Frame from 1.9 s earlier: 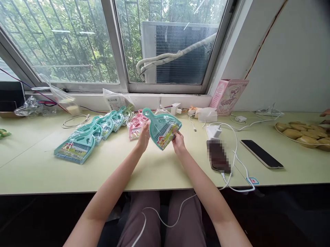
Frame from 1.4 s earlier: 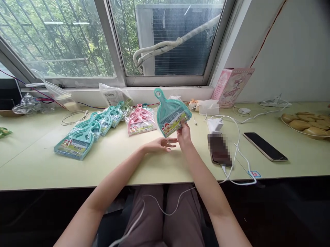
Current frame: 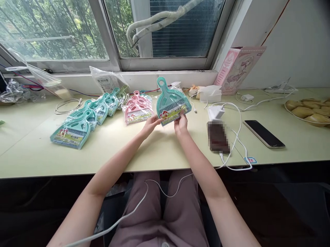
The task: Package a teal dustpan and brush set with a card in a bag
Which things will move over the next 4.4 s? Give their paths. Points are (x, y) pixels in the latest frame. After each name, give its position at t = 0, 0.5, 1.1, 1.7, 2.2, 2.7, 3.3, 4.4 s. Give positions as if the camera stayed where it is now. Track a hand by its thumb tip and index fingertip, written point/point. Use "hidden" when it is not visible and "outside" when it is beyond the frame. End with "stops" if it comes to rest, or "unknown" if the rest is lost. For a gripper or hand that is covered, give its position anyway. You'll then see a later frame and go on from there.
bagged teal dustpan and brush set: (172, 104) (169, 105) (169, 105) (164, 103) (165, 103) (162, 105) (161, 109) (151, 107)
left hand: (164, 119)/(165, 115) (164, 120)/(163, 116) (165, 122)/(160, 110) (163, 119)/(156, 108) (164, 123)/(163, 112) (162, 119)/(157, 112) (162, 120)/(157, 114) (147, 117)/(146, 111)
right hand: (183, 110)/(180, 107) (181, 109)/(178, 107) (181, 109)/(177, 108) (170, 109)/(172, 106) (169, 112)/(173, 108) (166, 113)/(169, 109) (164, 115)/(167, 112) (175, 113)/(174, 104)

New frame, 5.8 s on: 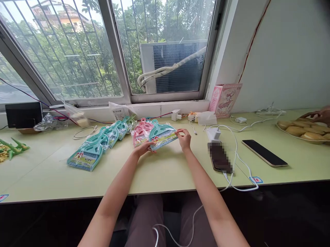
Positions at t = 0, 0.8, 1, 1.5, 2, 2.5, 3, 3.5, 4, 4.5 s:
bagged teal dustpan and brush set: (162, 134) (165, 133) (164, 133) (165, 133) (169, 130) (164, 129) (162, 129) (165, 132) (164, 132) (158, 130)
left hand: (157, 144)/(156, 143) (161, 144)/(161, 139) (161, 144)/(160, 140) (160, 144)/(160, 138) (165, 144)/(165, 135) (157, 135)/(156, 133) (153, 135)/(154, 133) (156, 136)/(157, 136) (155, 136)/(156, 136) (148, 136)/(150, 136)
right hand: (176, 130)/(177, 133) (179, 132)/(179, 134) (178, 132)/(180, 134) (175, 135)/(175, 137) (180, 132)/(180, 136) (175, 133)/(176, 137) (168, 135)/(173, 135) (171, 138)/(174, 137) (176, 130)/(174, 136) (171, 131)/(167, 132)

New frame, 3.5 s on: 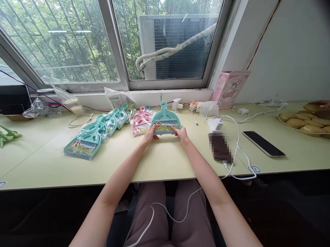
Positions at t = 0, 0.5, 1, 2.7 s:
bagged teal dustpan and brush set: (165, 121) (165, 121) (158, 119) (194, 119)
bagged pink dustpan and brush sets: (142, 121) (142, 121) (142, 121) (151, 122)
left hand: (156, 125)/(157, 125) (155, 125)/(155, 125) (148, 125)/(149, 125) unknown
right hand: (171, 127)/(174, 126) (177, 119)/(174, 126) (172, 120)/(168, 122) (167, 135)/(161, 127)

